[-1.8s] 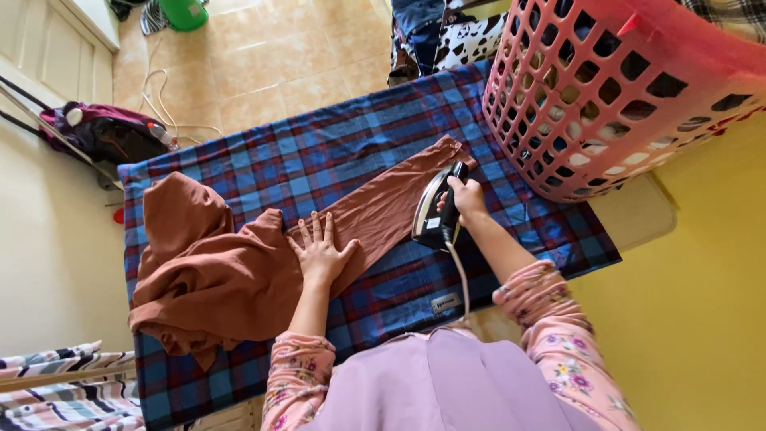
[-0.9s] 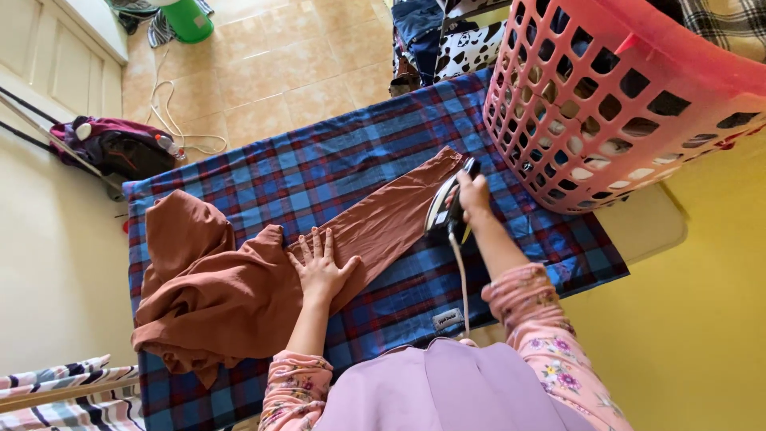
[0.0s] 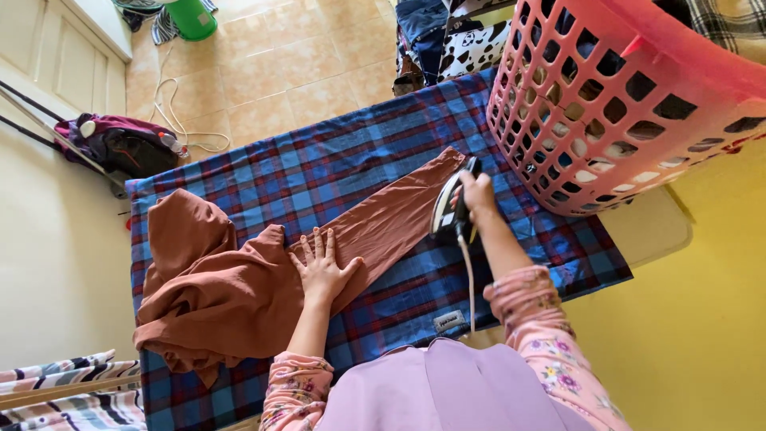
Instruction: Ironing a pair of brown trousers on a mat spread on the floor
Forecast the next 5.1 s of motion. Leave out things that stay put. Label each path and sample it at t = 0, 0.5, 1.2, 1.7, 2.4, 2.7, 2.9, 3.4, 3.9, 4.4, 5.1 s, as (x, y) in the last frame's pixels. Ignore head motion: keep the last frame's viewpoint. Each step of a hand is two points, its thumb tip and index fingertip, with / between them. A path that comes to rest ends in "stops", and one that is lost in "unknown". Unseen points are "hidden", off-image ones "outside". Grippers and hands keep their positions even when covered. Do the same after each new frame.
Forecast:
black and white clothes iron: (452, 205) (451, 218) (459, 214) (440, 212) (424, 190) (428, 169) (424, 171) (430, 157) (427, 173) (441, 187) (446, 197)
right hand: (462, 171)/(464, 178) (457, 185)/(459, 194) (467, 181)/(468, 190) (443, 182)/(444, 187) (430, 155)/(431, 163) (435, 131)/(434, 142) (431, 132)/(428, 144) (441, 117)/(438, 131) (434, 135)/(434, 145) (430, 163)/(435, 168) (439, 170)/(443, 165)

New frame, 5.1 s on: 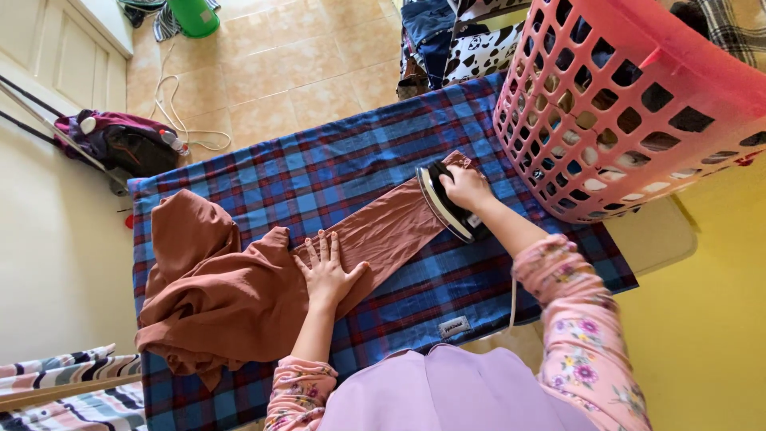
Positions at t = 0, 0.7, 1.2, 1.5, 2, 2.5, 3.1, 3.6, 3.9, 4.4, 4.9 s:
black and white clothes iron: (449, 202) (429, 235) (411, 233) (400, 275) (372, 254) (355, 266) (351, 261) (351, 262) (351, 259) stops
left hand: (367, 264)/(332, 232) (369, 266)/(332, 232) (359, 289)/(321, 255) (352, 309)/(307, 273) (351, 317)/(304, 278) stops
right hand: (442, 176)/(446, 170) (417, 214)/(422, 207) (392, 216)/(397, 207) (367, 280)/(373, 264) (341, 242)/(355, 232) (324, 259)/(337, 245) (325, 264)/(335, 246) (323, 264)/(334, 246) (322, 258)/(334, 241) (323, 258)/(337, 242) (322, 250)/(340, 236)

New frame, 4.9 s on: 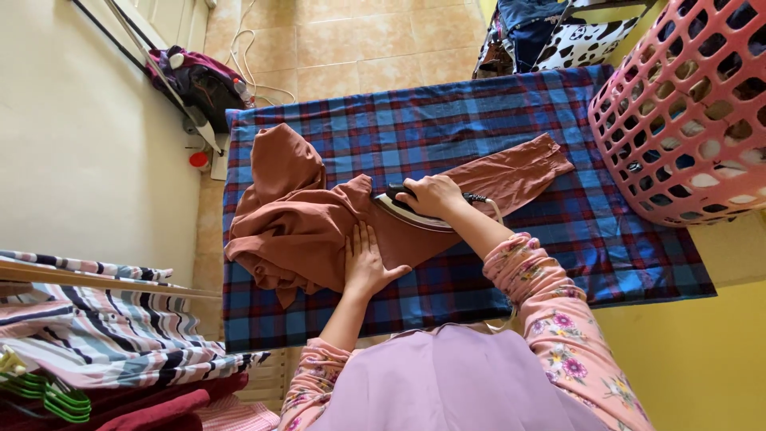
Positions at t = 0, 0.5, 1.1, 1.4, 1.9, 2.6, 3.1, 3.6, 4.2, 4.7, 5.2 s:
black and white clothes iron: (421, 207) (446, 214) (485, 203) (453, 236) (424, 259) (396, 274) (397, 272) (419, 229) (419, 248) (409, 204) (411, 207)
left hand: (410, 268)/(366, 225) (411, 269)/(367, 225) (405, 267)/(378, 227) (359, 252)/(358, 227) (361, 271)/(351, 242) (345, 287)/(338, 261) (344, 287)/(339, 261) (363, 284)/(346, 259) (362, 285)/(345, 261) (361, 286)/(344, 263) (401, 250)/(367, 218)
right hand: (396, 197)/(412, 188) (415, 199)/(427, 192) (465, 181)/(473, 176) (428, 239)/(438, 229) (396, 275)/(401, 258) (372, 297)/(380, 282) (374, 294)/(384, 280) (390, 227)/(403, 218) (393, 250)/(404, 237) (382, 189)/(397, 184) (384, 191)/(400, 186)

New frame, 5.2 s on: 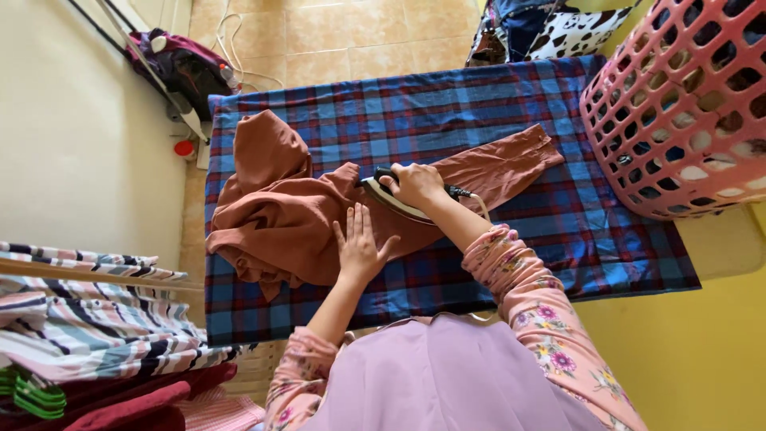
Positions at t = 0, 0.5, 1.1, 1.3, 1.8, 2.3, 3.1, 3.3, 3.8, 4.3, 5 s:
black and white clothes iron: (407, 195) (455, 182) (535, 164) (545, 167) (523, 144) (543, 164) (539, 155) (545, 162) (543, 166) (594, 222) (586, 244)
left hand: (397, 239)/(362, 206) (406, 232)/(363, 194) (405, 232)/(363, 194) (405, 232)/(365, 192) (403, 233)/(372, 195) (403, 234)/(371, 194) (405, 235)/(371, 197) (405, 235)/(371, 196) (404, 237)/(373, 196) (400, 244)/(375, 208) (374, 239)/(354, 223)
right hand: (379, 178)/(396, 174) (425, 162)/(442, 162) (519, 135)/(534, 142) (527, 141)/(542, 148) (507, 114)/(522, 123) (525, 142)/(539, 151) (522, 134)/(536, 143) (525, 143)/(539, 152) (494, 164)/(502, 163) (551, 202)/(568, 213) (516, 250)/(524, 233)

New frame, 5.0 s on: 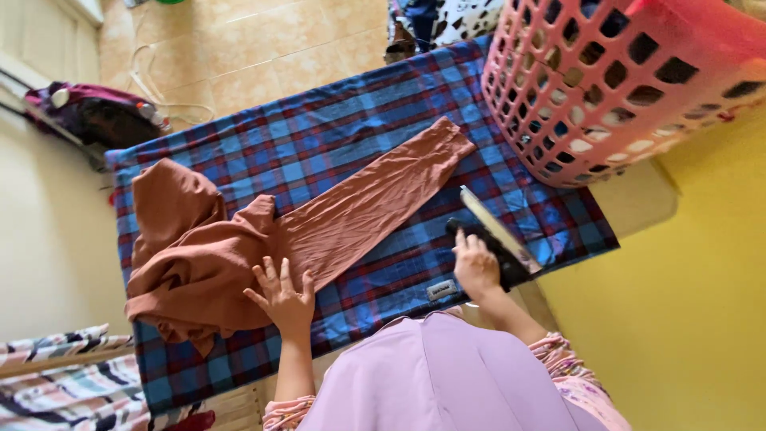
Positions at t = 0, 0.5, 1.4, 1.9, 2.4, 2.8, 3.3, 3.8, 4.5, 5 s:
black and white clothes iron: (497, 243) (519, 214) stops
brown garment: (254, 250) (262, 253) (268, 287) (273, 277) (341, 223) (344, 230) (342, 238) (329, 245) (322, 257) (349, 237)
left hand: (308, 271)/(285, 260) (300, 312)/(296, 298) (264, 352)/(270, 354) (181, 275)/(174, 277) (344, 256)/(328, 229) (334, 284)/(336, 278) (303, 254)/(302, 251) (242, 262)/(236, 249) (352, 300)/(346, 302) (288, 272)/(250, 258)
right hand: (453, 250)/(458, 231) (447, 216)/(446, 199) (449, 206)/(448, 203) (444, 218)/(437, 211) (388, 191)/(387, 179) (378, 199)/(365, 175) (361, 233)/(351, 229) (393, 240)/(386, 236) (338, 226)/(330, 209) (434, 151)/(431, 143)

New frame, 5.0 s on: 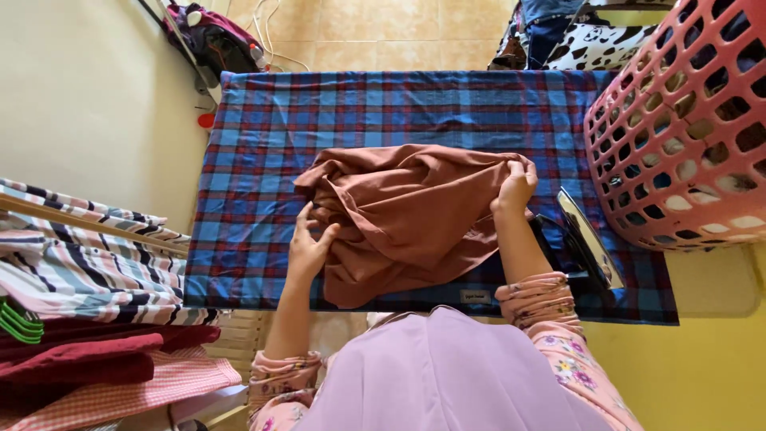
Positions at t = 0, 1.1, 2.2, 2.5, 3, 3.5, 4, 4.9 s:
brown garment: (401, 215) (308, 204) (318, 207) (315, 209) (308, 197) (310, 200) (323, 210) (342, 206)
left hand: (336, 227)/(307, 203) (346, 242)/(336, 216) (309, 195)/(289, 175) (305, 201)/(293, 177) (269, 187)/(247, 165) (292, 194)/(286, 181) (309, 237)/(311, 229) (351, 175)/(349, 174)
right hand: (510, 164)/(510, 156) (400, 185)/(391, 169) (421, 184)/(440, 144) (450, 137)/(451, 129) (523, 135)/(523, 123) (478, 133)/(497, 131) (547, 140)/(557, 135) (539, 121)/(534, 115)

